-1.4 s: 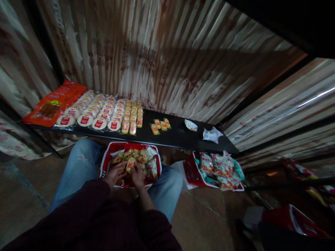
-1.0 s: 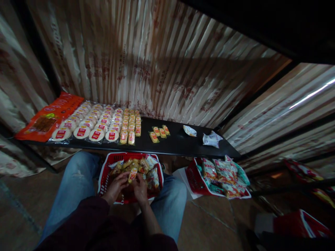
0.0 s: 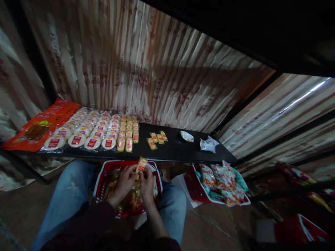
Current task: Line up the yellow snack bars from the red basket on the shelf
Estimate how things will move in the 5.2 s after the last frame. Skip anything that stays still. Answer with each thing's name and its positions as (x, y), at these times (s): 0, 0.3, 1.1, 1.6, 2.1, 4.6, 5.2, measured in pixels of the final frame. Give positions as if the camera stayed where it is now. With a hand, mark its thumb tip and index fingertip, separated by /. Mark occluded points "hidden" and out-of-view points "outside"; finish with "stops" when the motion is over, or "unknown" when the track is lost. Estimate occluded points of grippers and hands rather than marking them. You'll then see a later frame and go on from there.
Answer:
yellow snack bar with red label: (141, 166) (142, 156) (141, 142) (138, 141) (137, 140) stops
left hand: (137, 174)/(139, 167) (139, 164)/(140, 157) (141, 153)/(143, 148) (140, 151)/(142, 146) (140, 150)/(141, 146) (115, 185)/(116, 180) (118, 186)/(118, 185)
right hand: (141, 172)/(143, 165) (143, 161)/(144, 155) (141, 148)/(143, 141) (140, 146)/(141, 140) (139, 145)/(139, 140) (121, 192)/(120, 183) (127, 186)/(126, 180)

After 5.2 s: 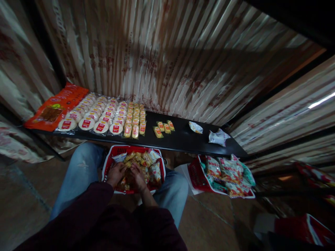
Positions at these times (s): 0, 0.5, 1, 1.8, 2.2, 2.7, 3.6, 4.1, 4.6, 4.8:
right hand: (133, 168)/(133, 164) (132, 173)/(135, 165) (130, 177)/(130, 171) unknown

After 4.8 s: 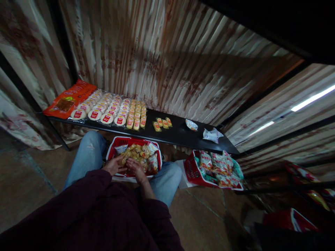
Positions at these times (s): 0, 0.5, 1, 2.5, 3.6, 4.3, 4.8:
yellow snack bar with red label: (124, 160) (127, 160) (129, 160) (142, 145) (147, 125) (145, 126) (144, 126)
left hand: (124, 158)/(125, 155) (124, 160)/(125, 155) (125, 162)/(127, 157) (137, 151)/(140, 145) (142, 134)/(145, 129) stops
right hand: (131, 162)/(129, 159) (131, 162)/(130, 159) (130, 163)/(130, 158) (141, 150)/(142, 146) (147, 129)/(147, 126) stops

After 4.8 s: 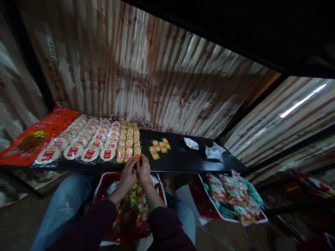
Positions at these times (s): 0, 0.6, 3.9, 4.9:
left hand: (133, 170)/(138, 160) (131, 175)/(137, 166) (116, 212)/(115, 199) (116, 213)/(113, 212)
right hand: (139, 161)/(139, 155) (140, 165)/(142, 156) (127, 213)/(124, 205) (127, 212)/(129, 205)

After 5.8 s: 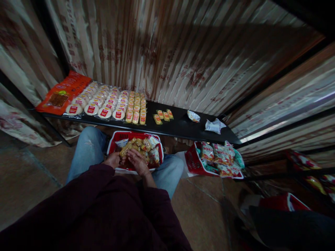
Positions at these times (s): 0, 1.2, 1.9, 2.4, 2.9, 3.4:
yellow snack bar with red label: (125, 150) (131, 153) (134, 150) (141, 148) (144, 145) (157, 127)
left hand: (124, 154)/(126, 154) (129, 154)/(127, 153) (132, 153)/(129, 152) (138, 150)/(136, 150) (144, 145)/(141, 146) (152, 130)/(155, 129)
right hand: (133, 155)/(131, 150) (132, 155)/(133, 152) (134, 155)/(134, 150) (140, 151)/(140, 148) (144, 148)/(145, 146) (157, 131)/(159, 128)

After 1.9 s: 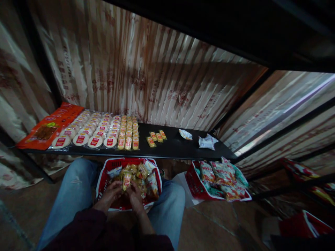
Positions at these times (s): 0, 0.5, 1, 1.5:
yellow snack bar with red label: (127, 181) (135, 177) (138, 174) (150, 152)
left hand: (125, 186)/(122, 185) (131, 181)/(129, 181) (137, 174)/(134, 176) (145, 156)/(147, 154)
right hand: (127, 187)/(127, 180) (134, 182)/(134, 177) (138, 178)/(140, 174) (150, 156)/(152, 152)

